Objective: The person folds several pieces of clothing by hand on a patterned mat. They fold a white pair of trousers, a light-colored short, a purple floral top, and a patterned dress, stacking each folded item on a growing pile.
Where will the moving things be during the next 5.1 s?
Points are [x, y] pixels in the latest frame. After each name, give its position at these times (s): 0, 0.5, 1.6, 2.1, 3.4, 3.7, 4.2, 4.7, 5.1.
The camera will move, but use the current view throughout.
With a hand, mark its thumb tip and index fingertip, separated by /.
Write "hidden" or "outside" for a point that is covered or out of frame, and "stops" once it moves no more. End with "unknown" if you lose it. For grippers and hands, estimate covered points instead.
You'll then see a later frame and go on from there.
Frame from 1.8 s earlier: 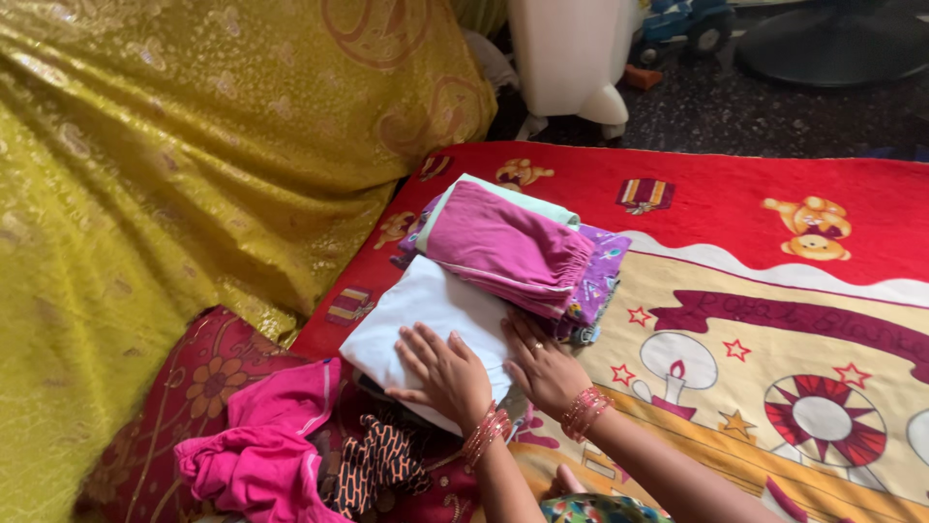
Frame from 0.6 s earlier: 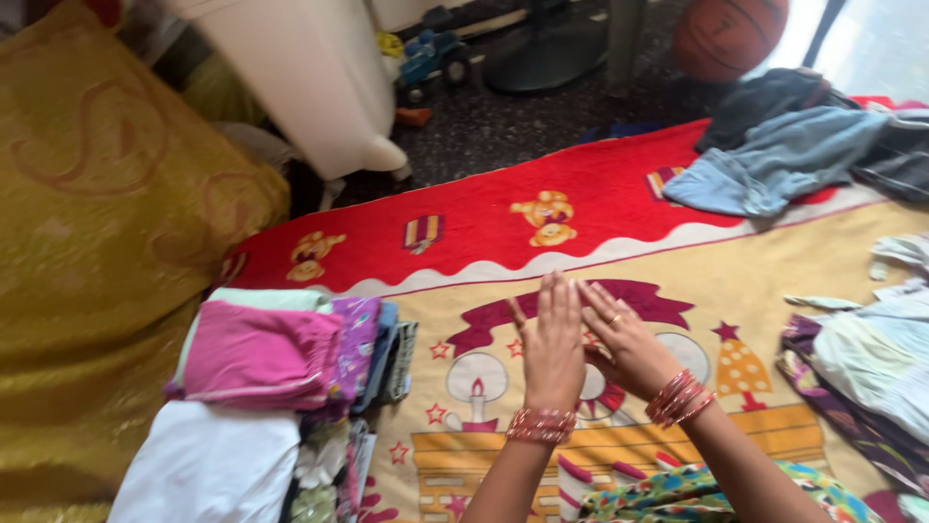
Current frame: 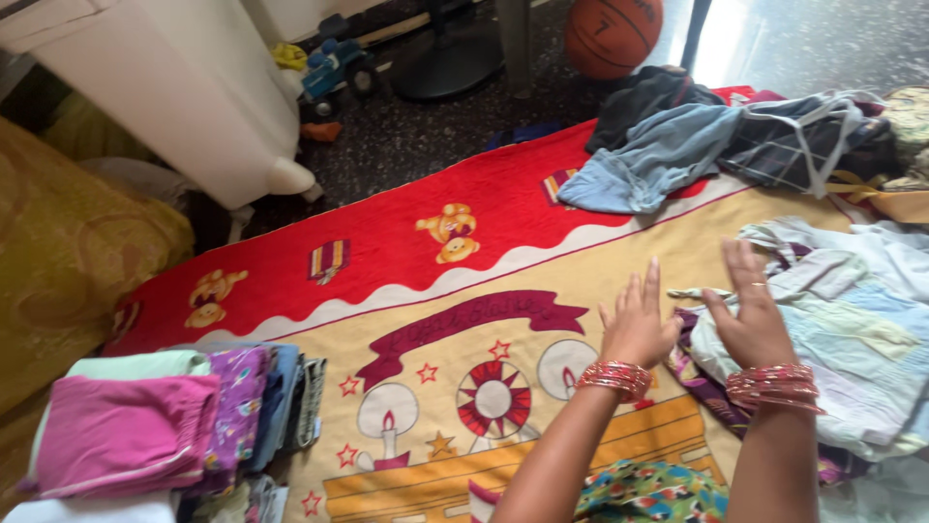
pale pastel patchwork garment: [835, 341] [843, 348] [465, 313] [452, 323] [405, 382] [404, 374] [405, 400] [381, 413] [419, 411]
left hand: [680, 324]/[651, 258] [730, 360]/[705, 325] [408, 321]/[408, 310] [391, 379]/[386, 363] [379, 394]/[398, 370] [353, 384]/[377, 363] [415, 393]/[350, 341] [385, 408]/[404, 386] [387, 413]/[400, 396]
right hand: [703, 294]/[723, 239] [763, 308]/[779, 280] [525, 305]/[522, 292] [521, 299]/[520, 278] [470, 342]/[464, 304] [489, 329]/[482, 311] [465, 359]/[457, 341] [479, 354]/[451, 319] [490, 336]/[473, 334]

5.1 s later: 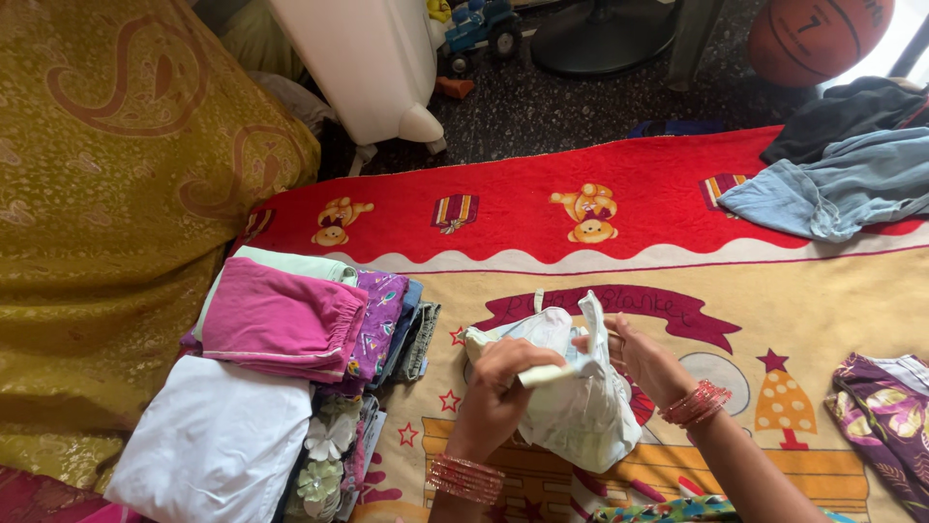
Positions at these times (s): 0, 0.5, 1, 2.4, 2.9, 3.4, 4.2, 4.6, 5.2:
pale pastel patchwork garment: [569, 385] [584, 360] [589, 350] [617, 443] [611, 463] [580, 457] [581, 404] [532, 329] [563, 261]
left hand: [534, 378]/[557, 364] [495, 338]/[498, 326] [443, 272]/[433, 277] [634, 269]/[732, 75] [671, 142]/[606, 140] [768, 184]/[668, 151] [693, 199]/[619, 139] [474, 117]/[462, 74] [404, 246]/[409, 252]
right hand: [617, 325]/[591, 319] [671, 310]/[668, 287] [698, 236]/[715, 219] [638, 251]/[649, 198] [662, 330]/[705, 246] [639, 342]/[665, 283] [614, 387]/[602, 319] [603, 391]/[590, 342] [691, 260]/[677, 241]

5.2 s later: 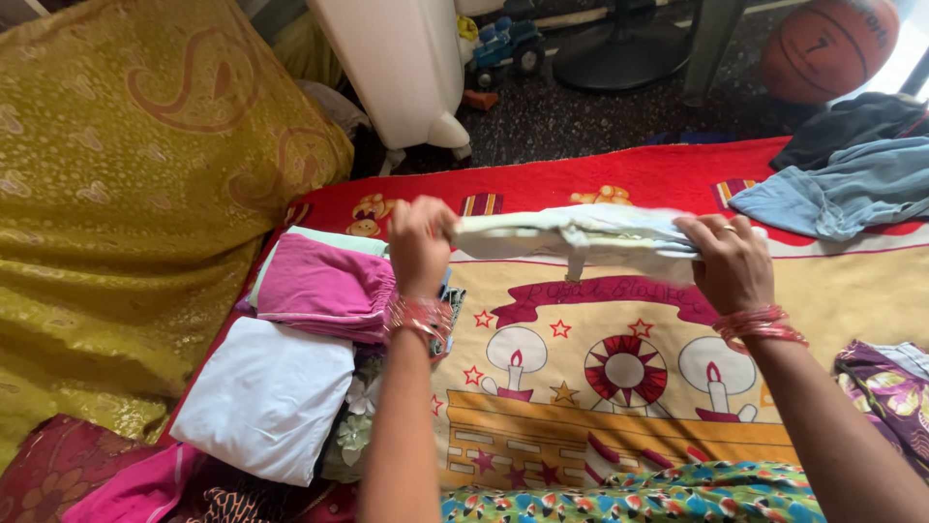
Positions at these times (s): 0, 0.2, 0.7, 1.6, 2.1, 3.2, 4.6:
pale pastel patchwork garment: [581, 240] [612, 277] [616, 323] [622, 319] [622, 321] [634, 319] [617, 324]
left hand: [444, 221]/[449, 225] [467, 312]/[472, 315] [484, 370]/[491, 372] [578, 368]/[569, 353] [570, 367]/[570, 358] [537, 348]/[509, 325] [537, 348]/[509, 325]
right hand: [693, 245]/[681, 227] [690, 298]/[664, 279] [718, 350]/[707, 343] [708, 348]/[731, 337] [724, 352]/[747, 339] [572, 320]/[577, 288] [673, 305]/[706, 277]

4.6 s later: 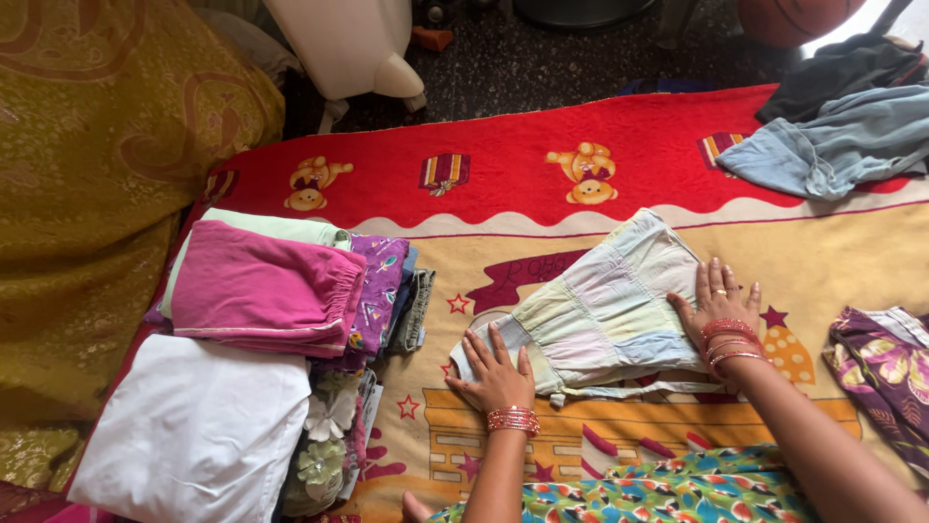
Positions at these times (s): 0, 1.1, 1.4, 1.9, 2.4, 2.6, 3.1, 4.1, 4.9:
pale pastel patchwork garment: [610, 320] [614, 323] [629, 318] [632, 319] [649, 312] [649, 313] [652, 310] [606, 339] [603, 339]
left hand: [523, 351]/[489, 325] [504, 353]/[474, 333] [490, 363]/[455, 351] [502, 336]/[492, 324] [560, 333]/[565, 319] [572, 342]/[570, 308] [568, 341]/[558, 308] [545, 315]/[535, 313] [615, 373]/[598, 323]
right hand: [669, 294]/[704, 261] [641, 305]/[675, 267] [557, 364]/[571, 309] [526, 405]/[535, 341] [588, 327]/[579, 341] [587, 323]/[585, 348] [569, 323]/[578, 289] [552, 372]/[548, 329] [605, 298]/[619, 289]

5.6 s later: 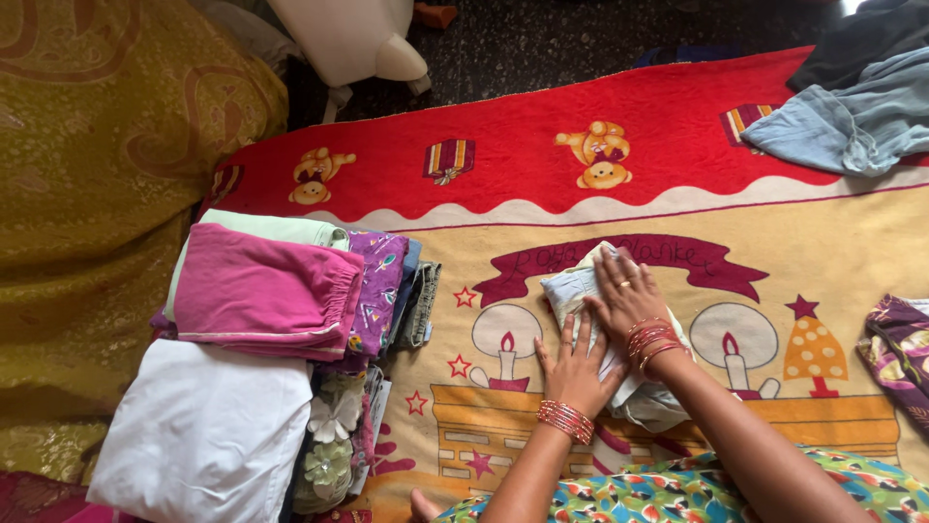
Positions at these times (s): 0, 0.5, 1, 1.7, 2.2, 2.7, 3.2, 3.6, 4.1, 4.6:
pale pastel patchwork garment: [607, 331] [609, 328] [617, 340] [610, 329] [596, 323] [377, 318] [135, 445] [159, 441] [109, 475] [180, 433]
left hand: [625, 369]/[605, 330] [626, 370]/[606, 323] [599, 355]/[558, 328] [586, 332]/[587, 319] [578, 363]/[574, 313] [401, 367]/[393, 304] [194, 458]/[181, 433] [225, 456]/[225, 449] [157, 485]/[122, 491] [256, 436]/[214, 422]
right hand: [585, 301]/[597, 256] [602, 304]/[636, 260] [622, 318]/[664, 290] [632, 293]/[621, 300] [641, 310]/[625, 289] [451, 265]/[446, 236] [202, 374]/[217, 323] [226, 382]/[226, 333] [179, 387]/[163, 351] [211, 425]/[189, 386]

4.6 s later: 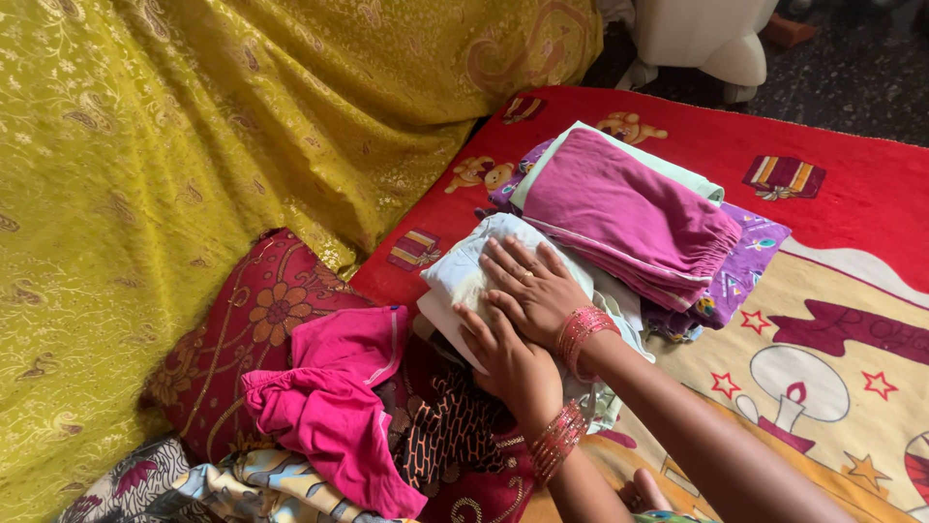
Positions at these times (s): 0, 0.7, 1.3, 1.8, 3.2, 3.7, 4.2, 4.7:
left hand: [518, 329]/[485, 297] [516, 321]/[483, 295] [527, 319]/[477, 298] [531, 314]/[475, 293] outside outside outside outside
right hand: [494, 298]/[484, 255] [509, 295]/[524, 241] [543, 329]/[553, 277] [576, 359]/[584, 296] outside outside outside outside

